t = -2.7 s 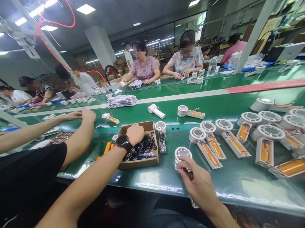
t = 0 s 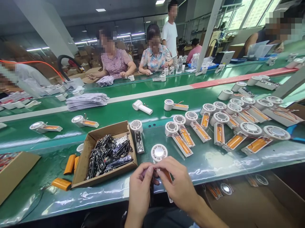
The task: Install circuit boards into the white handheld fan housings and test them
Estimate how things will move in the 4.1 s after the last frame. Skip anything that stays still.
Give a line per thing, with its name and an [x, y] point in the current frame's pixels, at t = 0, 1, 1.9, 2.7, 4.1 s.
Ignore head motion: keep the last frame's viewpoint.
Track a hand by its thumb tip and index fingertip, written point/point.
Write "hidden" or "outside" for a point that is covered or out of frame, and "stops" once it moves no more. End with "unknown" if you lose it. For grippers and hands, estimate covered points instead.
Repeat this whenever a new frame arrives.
white handheld fan housing: [163, 167] [162, 162] [164, 167] [163, 164] [163, 160]
left hand: [155, 166]/[157, 168] [155, 168]/[155, 166] [155, 170]/[154, 168] [161, 175]/[158, 173] [156, 173]/[153, 170]
right hand: [159, 169]/[153, 172] [161, 167]/[153, 157] [165, 169]/[160, 164] [161, 172]/[154, 181] [161, 172]/[153, 160]

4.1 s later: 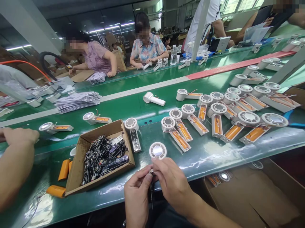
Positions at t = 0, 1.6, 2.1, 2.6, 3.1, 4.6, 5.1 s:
white handheld fan housing: [159, 160] [157, 157] [155, 157] [157, 161] [157, 174] [150, 166] [151, 170]
black circuit board: [152, 187] [183, 183] [181, 191] [174, 166] [165, 183] [158, 179] [158, 185]
left hand: [153, 173]/[151, 169] [161, 168]/[145, 148] [156, 165]/[141, 144] [159, 167]/[143, 148] [152, 167]/[144, 153] [150, 166]/[140, 154] [153, 168]/[148, 155]
right hand: [158, 172]/[149, 161] [174, 167]/[169, 162] [173, 160]/[167, 168] [164, 168]/[162, 166] [168, 184]/[156, 180] [163, 199]/[155, 171] [161, 220]/[156, 174]

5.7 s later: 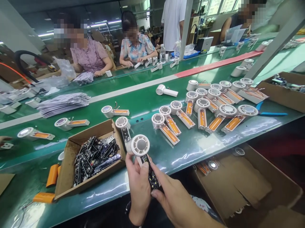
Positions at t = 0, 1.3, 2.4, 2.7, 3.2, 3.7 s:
white handheld fan housing: [145, 160] [150, 156] [188, 153] [177, 149] [157, 150] [159, 154]
black circuit board: [151, 175] [154, 170] [193, 165] [182, 162] [162, 160] [164, 165]
white handheld fan with circuit board: [124, 131] [124, 131] [150, 147] [136, 152] [135, 153] [136, 157]
left hand: [146, 157]/[134, 147] [148, 157]/[140, 144] [147, 160]/[149, 158] [137, 157]/[142, 156] [139, 158]/[137, 151] [140, 157]/[142, 156]
right hand: [155, 195]/[148, 160] [155, 172]/[144, 158] [188, 157]/[182, 158] [179, 154]/[170, 150] [159, 155]/[157, 155] [160, 154]/[157, 156]

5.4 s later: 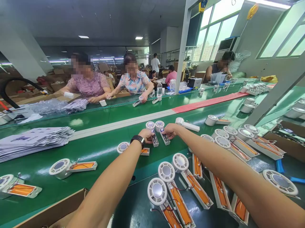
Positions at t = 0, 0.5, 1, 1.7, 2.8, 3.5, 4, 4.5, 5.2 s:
white handheld fan housing: [163, 132] [165, 132] [191, 148] stops
black circuit board: [165, 137] [168, 137] [199, 159] stops
white handheld fan with circuit board: [152, 132] [152, 137] [179, 149] stops
white fan housing with orange battery: [72, 167] [72, 167] [95, 195] outside outside outside outside outside outside
white fan housing with orange battery: [132, 149] [132, 149] [135, 152] outside outside stops
white fan housing with orange battery: [191, 179] [191, 179] [191, 179] [191, 179] [191, 179] [191, 179] [191, 179] [187, 172] [187, 176]
right hand: [159, 131]/[160, 132] [159, 132]/[160, 129] [130, 156]/[132, 148] outside outside [180, 224]/[167, 204] [176, 219]/[167, 207] [175, 200]/[168, 179] [187, 206]/[180, 201]

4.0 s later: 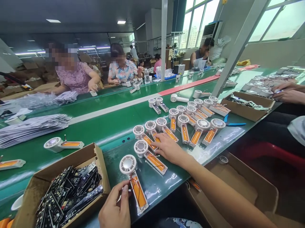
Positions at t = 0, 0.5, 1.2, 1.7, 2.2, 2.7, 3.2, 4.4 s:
white fan housing with orange battery: [133, 181] [134, 180] [135, 182] [137, 184] [139, 184] [140, 185] stops
black circuit board: hidden hidden hidden hidden hidden hidden [55, 176] [126, 201]
left hand: [126, 187]/[128, 184] [127, 186]/[128, 183] [127, 185]/[131, 183] [131, 191]/[135, 189] [134, 198]/[132, 197] [129, 200]/[128, 200] [59, 171]/[58, 172] [128, 199]/[131, 190]
right hand: [156, 151]/[151, 147] [157, 146]/[152, 134] [163, 144]/[159, 144] [142, 192]/[131, 193] [134, 192]/[128, 204] [136, 193]/[130, 203] [136, 194]/[127, 195] [138, 188]/[130, 182]

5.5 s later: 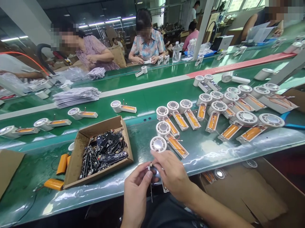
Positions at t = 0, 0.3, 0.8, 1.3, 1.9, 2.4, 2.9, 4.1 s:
left hand: [152, 171]/[150, 163] [150, 170]/[149, 162] [153, 171]/[152, 164] [153, 168]/[147, 162] [156, 169]/[152, 164] [156, 170]/[151, 164] [155, 169]/[151, 163] [153, 164]/[154, 166]
right hand: [158, 165]/[151, 152] [172, 167]/[165, 161] [160, 163]/[155, 172] [156, 164]/[150, 171] [161, 164]/[148, 155] [160, 164]/[149, 159] [164, 163]/[158, 156] [156, 162]/[148, 151]

